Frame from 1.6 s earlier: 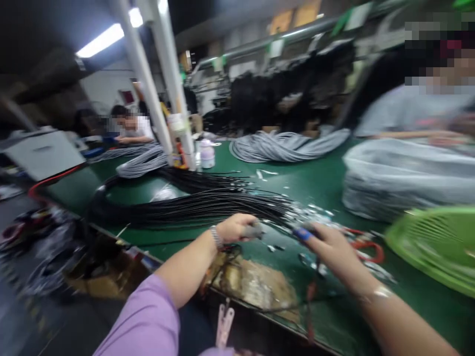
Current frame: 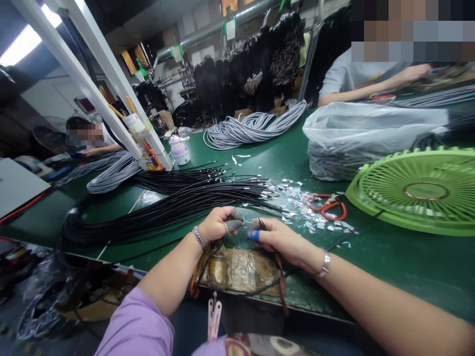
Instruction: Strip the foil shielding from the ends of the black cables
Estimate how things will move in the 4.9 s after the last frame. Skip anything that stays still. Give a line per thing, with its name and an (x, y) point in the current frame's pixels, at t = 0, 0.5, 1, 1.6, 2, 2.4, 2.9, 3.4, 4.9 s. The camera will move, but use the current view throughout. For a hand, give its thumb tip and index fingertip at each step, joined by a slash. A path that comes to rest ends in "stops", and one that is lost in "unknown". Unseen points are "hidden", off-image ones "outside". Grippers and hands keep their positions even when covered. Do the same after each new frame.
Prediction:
small dark snips with red strap: (267, 234) (269, 228) (269, 228) (268, 225) (266, 227) (271, 225) (269, 226) (272, 236) (279, 245)
left hand: (248, 225)/(242, 224) (248, 224)/(242, 223) (248, 222)/(241, 221) (250, 227)/(241, 220) (254, 227)/(242, 219) (250, 225)/(247, 222) (251, 225)/(244, 223) (252, 227)/(246, 224) (255, 236)/(242, 234)
right hand: (245, 232)/(253, 234) (245, 227)/(253, 226) (247, 228)/(250, 223) (246, 225)/(248, 214) (244, 230)/(248, 218) (250, 217)/(252, 215) (245, 226)/(249, 217) (249, 223)/(252, 221) (252, 233)/(265, 235)

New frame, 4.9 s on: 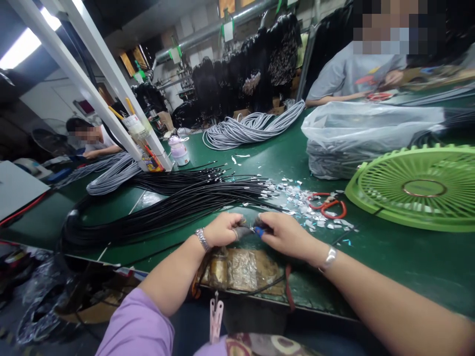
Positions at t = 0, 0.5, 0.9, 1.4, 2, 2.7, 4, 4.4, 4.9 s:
small dark snips with red strap: (279, 243) (279, 244) (282, 243) (271, 228) (273, 249) (281, 231) (273, 225) stops
left hand: (256, 235)/(242, 233) (255, 237)/(245, 234) (246, 228)/(238, 230) (250, 225)/(238, 226) (254, 247)/(242, 243) (248, 221)/(242, 223) (250, 225)/(246, 226) (248, 224)/(244, 225) (249, 225)/(242, 226)
right hand: (252, 232)/(265, 234) (249, 231)/(260, 236) (255, 226)/(262, 226) (248, 221)/(257, 228) (253, 245)/(267, 252) (255, 215)/(255, 213) (251, 223)/(253, 224) (248, 226)/(250, 222) (250, 223)/(255, 225)

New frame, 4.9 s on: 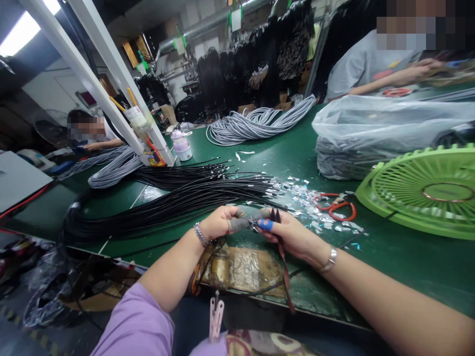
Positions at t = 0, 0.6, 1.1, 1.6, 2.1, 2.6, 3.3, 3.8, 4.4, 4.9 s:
small dark snips with red strap: (277, 225) (275, 226) (270, 234) (278, 233) stops
left hand: (253, 225)/(245, 225) (252, 220)/(244, 222) (254, 226)/(244, 227) (248, 215)/(243, 221) (253, 220)/(244, 225) (251, 217)/(244, 222) (255, 218)/(246, 221) (249, 213)/(242, 218) (253, 215)/(244, 219) (249, 216)/(245, 222)
right hand: (254, 223)/(259, 225) (252, 225)/(257, 223) (254, 240)/(257, 236) (251, 222)/(256, 221) (252, 220)/(256, 223) (251, 223)/(251, 217) (254, 218)/(256, 205) (254, 218)/(253, 216) (251, 221)/(253, 216) (258, 210)/(261, 216)

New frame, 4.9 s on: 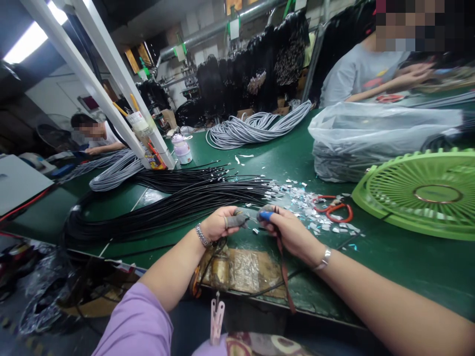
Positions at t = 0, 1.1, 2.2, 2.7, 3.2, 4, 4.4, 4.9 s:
black cable: (244, 218) (212, 244) outside outside outside outside outside outside
small dark snips with red strap: (277, 233) (285, 248) (240, 345) (237, 347) (241, 348) outside outside outside
left hand: (249, 217)/(245, 224) (225, 245)/(221, 246) (208, 347)/(207, 339) (218, 351)/(215, 343) outside/(216, 348) outside outside outside
right hand: (257, 212)/(261, 218) (254, 229)/(259, 232) (214, 307)/(230, 322) (215, 306)/(221, 322) (222, 303)/(228, 321) outside outside (226, 350)/outside

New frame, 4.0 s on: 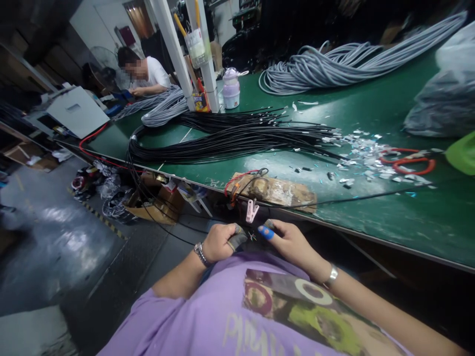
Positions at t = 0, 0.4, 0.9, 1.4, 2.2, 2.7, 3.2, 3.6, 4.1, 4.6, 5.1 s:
black cable: (204, 240) (204, 239) (203, 235) (202, 236) (199, 230) (200, 228) (200, 229) (197, 236) (167, 244) (209, 176) (260, 151)
small dark snips with red strap: (274, 240) (271, 244) (273, 242) (271, 244) (266, 233) (261, 224) (263, 227) (272, 232) (297, 232) (320, 176) (330, 171)
left hand: (245, 238)/(243, 241) (247, 237)/(242, 241) (239, 235)/(239, 235) (240, 237)/(238, 238) (238, 228)/(235, 230) (238, 221)/(236, 223) (240, 224)/(236, 227) (238, 232)/(234, 233) (190, 248)/(191, 248) (221, 173)/(225, 173) (255, 153)/(258, 148)
right hand: (254, 230)/(267, 239) (247, 242)/(260, 248) (254, 226)/(264, 238) (249, 241)/(262, 241) (253, 207)/(252, 223) (252, 200)/(251, 215) (256, 199)/(253, 216) (261, 208)/(257, 221) (272, 227)/(271, 229) (306, 153)/(307, 149) (312, 156)/(300, 155)

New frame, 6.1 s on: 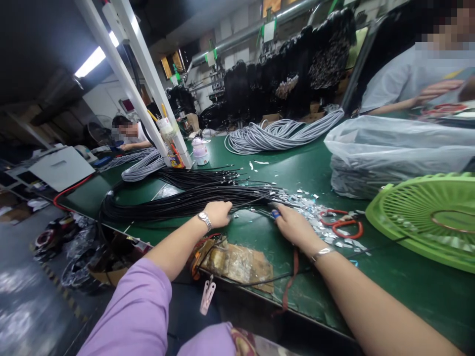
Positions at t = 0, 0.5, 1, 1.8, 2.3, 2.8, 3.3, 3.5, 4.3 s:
black cable: (234, 208) (225, 182) (249, 214) (254, 216) (251, 211) (251, 210) (248, 222) (221, 231) (160, 236)
small dark snips with red strap: (289, 229) (287, 227) (282, 226) (282, 222) (282, 224) (283, 224) (279, 232) stops
left hand: (228, 217)/(229, 212) (236, 191)/(228, 195) (251, 220)/(251, 220) (259, 213)/(252, 220) (262, 215)/(250, 216) (256, 215)/(252, 218) (255, 231)/(250, 228) (222, 212)/(222, 217) (160, 245)/(159, 234)
right hand: (274, 211)/(267, 207) (269, 210)/(264, 204) (258, 215)/(263, 218) (260, 213)/(266, 213) (259, 216)/(260, 214) (259, 215)/(261, 216) (259, 217)/(257, 218) (261, 226)/(258, 225) (264, 231)/(265, 231)

